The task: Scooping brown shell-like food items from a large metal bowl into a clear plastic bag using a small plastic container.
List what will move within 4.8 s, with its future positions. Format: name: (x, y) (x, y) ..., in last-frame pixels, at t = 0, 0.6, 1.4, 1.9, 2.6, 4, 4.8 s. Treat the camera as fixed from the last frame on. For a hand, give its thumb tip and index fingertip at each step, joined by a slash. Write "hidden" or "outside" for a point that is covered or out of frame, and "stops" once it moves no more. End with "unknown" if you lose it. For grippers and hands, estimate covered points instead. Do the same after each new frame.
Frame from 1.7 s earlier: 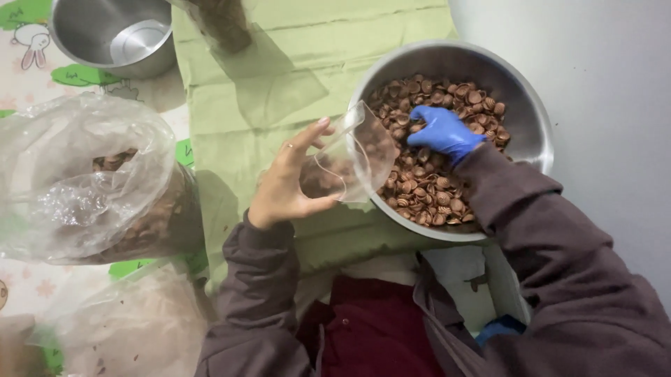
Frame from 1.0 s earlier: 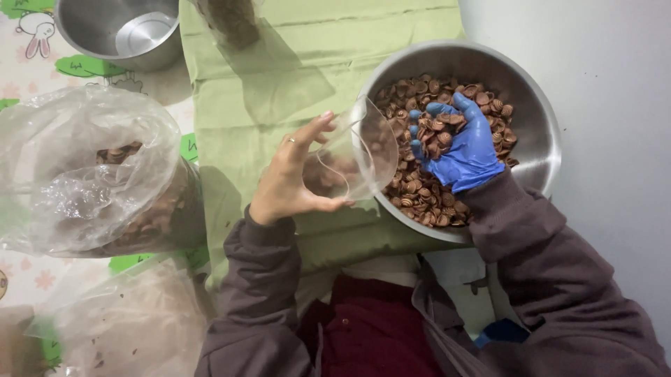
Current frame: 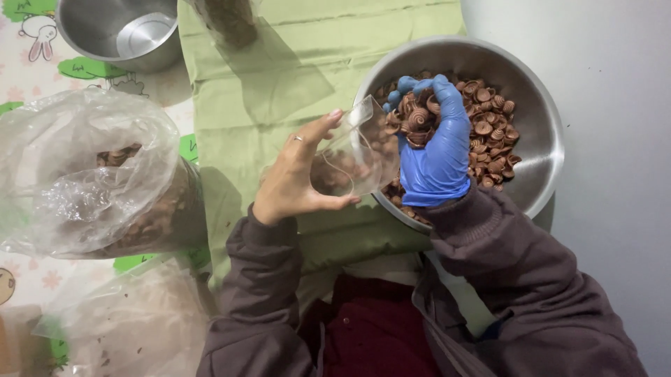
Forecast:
clear zip pouch of brown snacks: (354, 157) (354, 157) (354, 156) (229, 186) (297, 170) (343, 162) (345, 162)
left hand: (358, 206)/(337, 114) (359, 201)/(338, 112) (360, 199)/(335, 118) (269, 214)/(185, 164) (319, 208)/(251, 122) (350, 203)/(314, 125) (347, 200)/(313, 130)
right hand: (439, 77)/(423, 84) (426, 88)/(415, 75) (436, 89)/(392, 65) (449, 89)/(417, 76) (413, 182)/(401, 139) (381, 148)/(379, 115) (411, 129)/(400, 108)

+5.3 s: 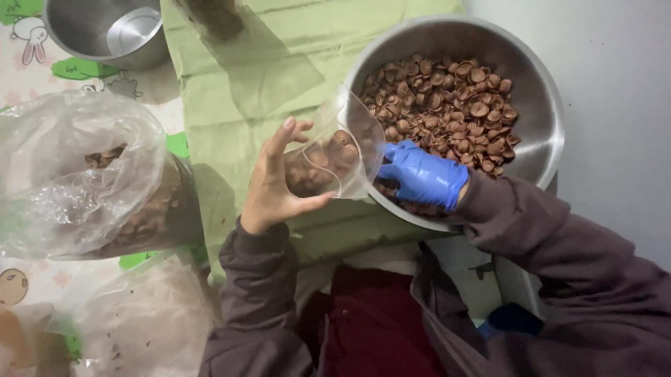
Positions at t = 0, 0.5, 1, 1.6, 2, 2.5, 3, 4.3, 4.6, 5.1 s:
clear zip pouch of brown snacks: (331, 154) (331, 153) (327, 156) (325, 157) (330, 154) (331, 155) (332, 155) (247, 178) (283, 174) (293, 181)
handful of brown shell snacks: hidden (436, 105) (367, 131) (351, 144) hidden hidden hidden hidden hidden hidden
handful of brown shell snacks: hidden hidden hidden hidden hidden (417, 166) (424, 117) hidden hidden hidden
left hand: (339, 192)/(290, 115) (339, 194)/(294, 116) (336, 192)/(294, 121) (337, 192)/(294, 122) (337, 194)/(291, 120) (338, 194)/(292, 118) (336, 195)/(293, 125) (285, 205)/(176, 176) (315, 241)/(202, 174) (305, 227)/(272, 164)
right hand: (384, 191)/(365, 173) (406, 121)/(404, 101) (360, 147)/(340, 126) (367, 133)/(338, 133) (404, 120)/(393, 103) (418, 182)/(406, 160) (402, 143)/(392, 104) (375, 151)/(363, 143) (294, 231)/(314, 162) (308, 196)/(304, 179)

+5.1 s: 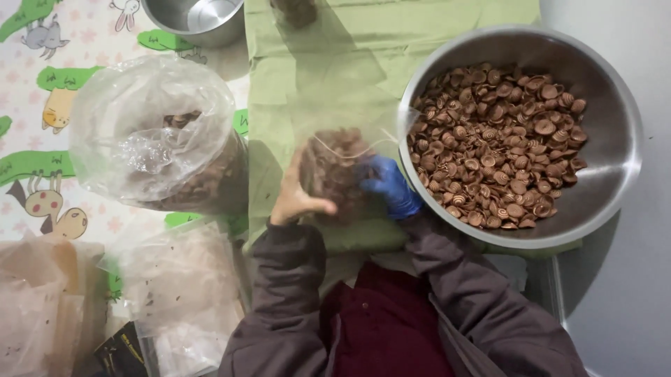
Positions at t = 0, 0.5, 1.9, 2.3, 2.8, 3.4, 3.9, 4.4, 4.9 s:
clear zip pouch of brown snacks: (340, 168) (337, 161) (335, 157) (327, 159) (379, 153) (386, 138) (381, 137) (297, 150) (308, 167)
handful of brown shell snacks: hidden hidden hidden hidden (454, 172) (473, 105) (425, 118) hidden hidden
left hand: (344, 213)/(323, 148) (349, 218)/(319, 152) (364, 213)/(295, 133) (343, 184)/(311, 134) (364, 191)/(349, 111) (377, 168)/(358, 100) (376, 166)/(356, 98) (308, 197)/(263, 123) (325, 210)/(304, 148)
right hand: (352, 184)/(350, 168) (333, 227)/(361, 140) (353, 176)/(366, 151) (372, 211)/(381, 178) (457, 193)/(451, 168) (453, 115)/(458, 86) (427, 121)/(415, 96) (355, 194)/(379, 140) (318, 203)/(329, 163)

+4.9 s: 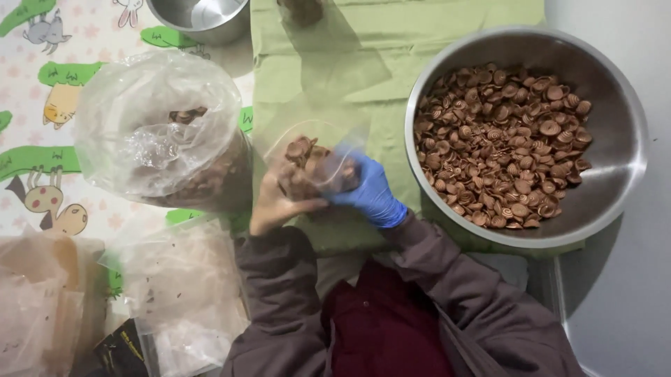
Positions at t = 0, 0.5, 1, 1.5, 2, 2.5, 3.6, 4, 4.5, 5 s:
clear zip pouch of brown snacks: (313, 165) (335, 192) (334, 205) (346, 207) (346, 201) (350, 207) (352, 209) (351, 208) (345, 206) (343, 207)
left hand: (330, 208)/(309, 146) (324, 184)/(315, 171) (318, 174)/(320, 183) (344, 175)/(343, 169) (348, 171)/(347, 169) (357, 187)/(356, 184) (360, 190)/(359, 185) (357, 190)/(355, 187) (340, 183)/(337, 178) (336, 180)/(334, 175)
right hand: (322, 201)/(334, 162) (351, 181)/(361, 174) (380, 208)/(382, 199) (363, 196)/(365, 190) (367, 203)/(372, 198) (354, 197)/(358, 187) (363, 206)/(376, 198) (373, 209)/(384, 205) (384, 211)/(399, 205) (390, 216)/(402, 212)

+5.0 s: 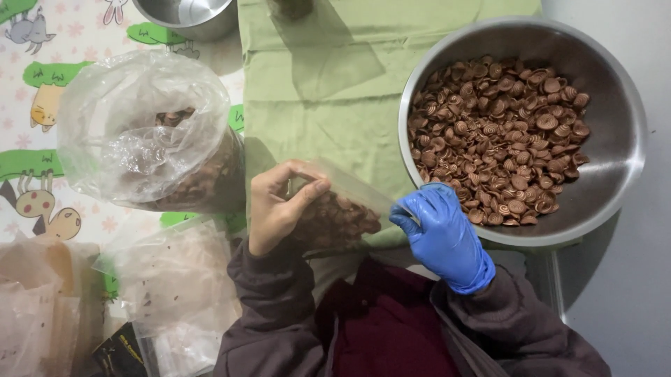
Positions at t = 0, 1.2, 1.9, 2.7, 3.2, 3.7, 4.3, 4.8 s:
clear zip pouch of brown snacks: (338, 209) (341, 236) outside hidden hidden (350, 19) stops
empty clear zip pouch: hidden hidden hidden hidden hidden (300, 209) (315, 221) (314, 219)
left hand: (329, 182)/(327, 177) (347, 234)/(334, 236) outside (208, 151)/(206, 140) (280, 161)/(264, 148) (319, 218)/(311, 198) (380, 246)/(356, 203) (375, 237)/(357, 206)
right hand: (387, 216)/(399, 211) (367, 231)/(375, 233) (441, 184)/(442, 182) (559, 160)/(549, 160) (607, 208)/(604, 209) (390, 252)/(388, 217) (366, 227)/(357, 207) (370, 212)/(362, 198)

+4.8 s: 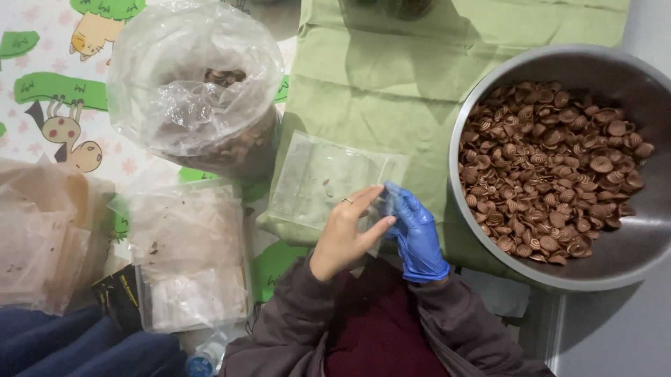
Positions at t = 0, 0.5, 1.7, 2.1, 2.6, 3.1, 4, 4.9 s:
empty clear zip pouch: (338, 191) (335, 188) (365, 230) (353, 212) (376, 210) (386, 168) (442, 126) (456, 128)
handful of brown shell snacks: hidden hidden hidden hidden hidden hidden (512, 162) (563, 115)
left hand: (395, 221)/(384, 187) (378, 220)/(382, 203) (433, 301)/(420, 316) (420, 283)/(405, 278) (372, 240)/(409, 218) (352, 197)/(383, 112) (394, 153)/(447, 85) (407, 163)/(457, 86)
right hand: (393, 196)/(388, 182) (389, 213)/(392, 204) (302, 209)/(302, 183) (383, 210)/(343, 183) (394, 239)/(371, 211) (509, 185)/(534, 138) (496, 173)/(502, 153) (622, 84)/(590, 86)

